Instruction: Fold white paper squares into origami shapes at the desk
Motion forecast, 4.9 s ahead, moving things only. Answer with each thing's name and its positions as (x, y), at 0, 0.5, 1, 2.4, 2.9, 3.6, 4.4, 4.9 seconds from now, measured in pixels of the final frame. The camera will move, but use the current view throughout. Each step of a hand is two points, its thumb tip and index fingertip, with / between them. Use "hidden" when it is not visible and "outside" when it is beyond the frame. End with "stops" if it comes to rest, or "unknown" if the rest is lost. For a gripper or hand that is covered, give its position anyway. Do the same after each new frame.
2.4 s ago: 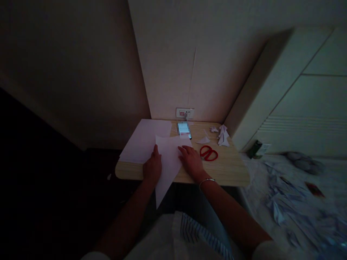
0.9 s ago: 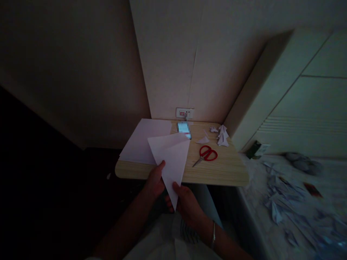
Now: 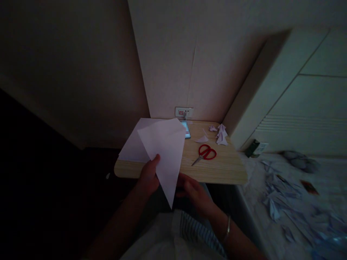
diagonally folded white paper sheet: (165, 152) (185, 150) (188, 155) (182, 161) (172, 177) (170, 151) (152, 151) (149, 151)
left hand: (161, 156)/(165, 155) (178, 175)/(180, 169) (177, 199)/(177, 196) (168, 151)/(167, 152) (166, 153)/(166, 150) (171, 161)/(170, 158) (165, 161)/(162, 156) (163, 164)/(160, 160)
right hand: (185, 183)/(173, 177) (192, 168)/(182, 167) (209, 159)/(202, 159) (211, 160)/(209, 162) (215, 159)/(213, 158) (206, 164)/(209, 161) (194, 170)/(191, 171) (211, 156)/(199, 152)

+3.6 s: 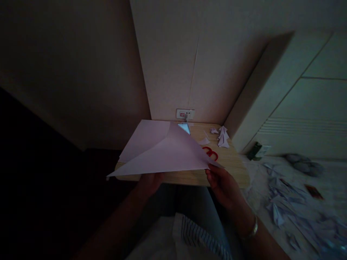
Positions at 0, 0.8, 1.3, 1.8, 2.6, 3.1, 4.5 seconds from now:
diagonally folded white paper sheet: (171, 153) (153, 153) (150, 153) (142, 153) (131, 149) (137, 149) (134, 149)
red-handled scissors: (209, 154) (209, 154) (202, 155) (202, 166) (200, 211) (196, 212) (197, 210)
left hand: (172, 164)/(171, 160) (166, 163)/(163, 158) (164, 167)/(161, 162) (163, 169)/(160, 164) (165, 166)/(160, 157) (171, 171)/(166, 165) (174, 172)/(168, 171)
right hand: (208, 167)/(211, 164) (196, 172)/(193, 173) (213, 158)/(200, 154) unknown

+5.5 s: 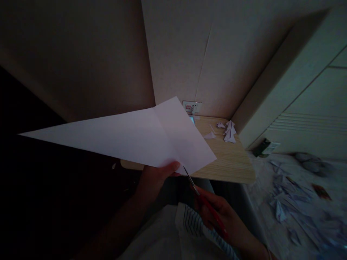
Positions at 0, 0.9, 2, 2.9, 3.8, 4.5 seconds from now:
diagonally folded white paper sheet: (142, 138) (144, 138) (147, 138) (150, 138) (155, 139) (156, 140)
red-handled scissors: (204, 201) (203, 201) (202, 200) (201, 199) stops
left hand: (179, 163)/(173, 162) (177, 163)/(173, 159) (179, 165)/(175, 157) (181, 166)/(175, 153) (184, 169)/(179, 162) (184, 169)/(179, 164)

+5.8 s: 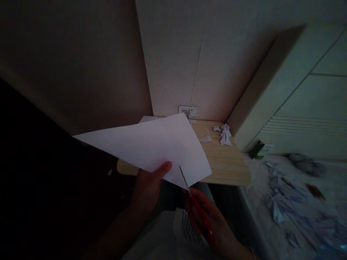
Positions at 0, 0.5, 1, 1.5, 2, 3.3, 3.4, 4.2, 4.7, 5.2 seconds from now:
diagonally folded white paper sheet: (157, 146) (154, 146) (157, 149) (159, 149) (161, 149) (166, 147) (167, 148) stops
red-handled scissors: (195, 201) (194, 202) (196, 201) (196, 200) (195, 199) (194, 195) (194, 196) (196, 190) stops
left hand: (169, 162)/(159, 150) (171, 164)/(160, 152) (174, 169)/(165, 157) (175, 168)/(165, 155) (175, 168)/(167, 156) (177, 165)/(169, 149) (178, 164)/(170, 149) (178, 167)/(169, 151) stops
right hand: (193, 205)/(186, 193) (192, 207)/(185, 194) (192, 202)/(186, 199) (192, 202)/(185, 196) (192, 202)/(186, 197) (191, 200)/(186, 200) (192, 199)/(186, 197) (195, 193)/(188, 197) stops

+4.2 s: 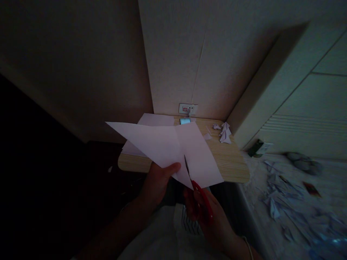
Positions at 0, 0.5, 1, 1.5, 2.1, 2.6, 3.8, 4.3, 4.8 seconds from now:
red-handled scissors: (196, 186) (196, 186) (196, 186) (196, 187) (197, 189) (197, 190) (199, 188) (199, 188) (201, 197)
left hand: (179, 163)/(170, 148) (179, 164)/(170, 149) (179, 164)/(169, 148) (180, 164)/(167, 146) (180, 165)/(166, 145) (180, 165)/(167, 145) (182, 166)/(169, 147) (182, 167)/(170, 149) (170, 162)/(161, 147)
right hand: (196, 189)/(189, 193) (196, 189)/(188, 193) (196, 191)/(189, 194) (196, 193)/(189, 193) (197, 194)/(190, 194) (197, 196)/(189, 194) (196, 196)/(189, 196) (196, 199)/(191, 201) (200, 212)/(189, 204)

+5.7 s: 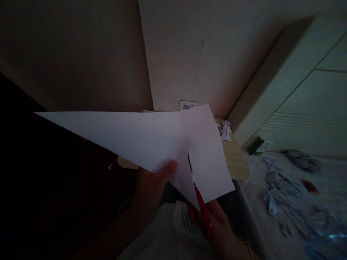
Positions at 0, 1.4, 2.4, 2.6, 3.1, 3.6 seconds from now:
diagonally folded white paper sheet: (160, 144) (161, 146) (171, 148) stops
left hand: (175, 162)/(164, 147) (176, 165)/(166, 149) (181, 166)/(173, 153) stops
right hand: (198, 205)/(190, 203) (197, 201)/(192, 192) (196, 190)/(190, 179) (195, 191)/(189, 178) (193, 189)/(190, 177) (192, 189)/(189, 178)

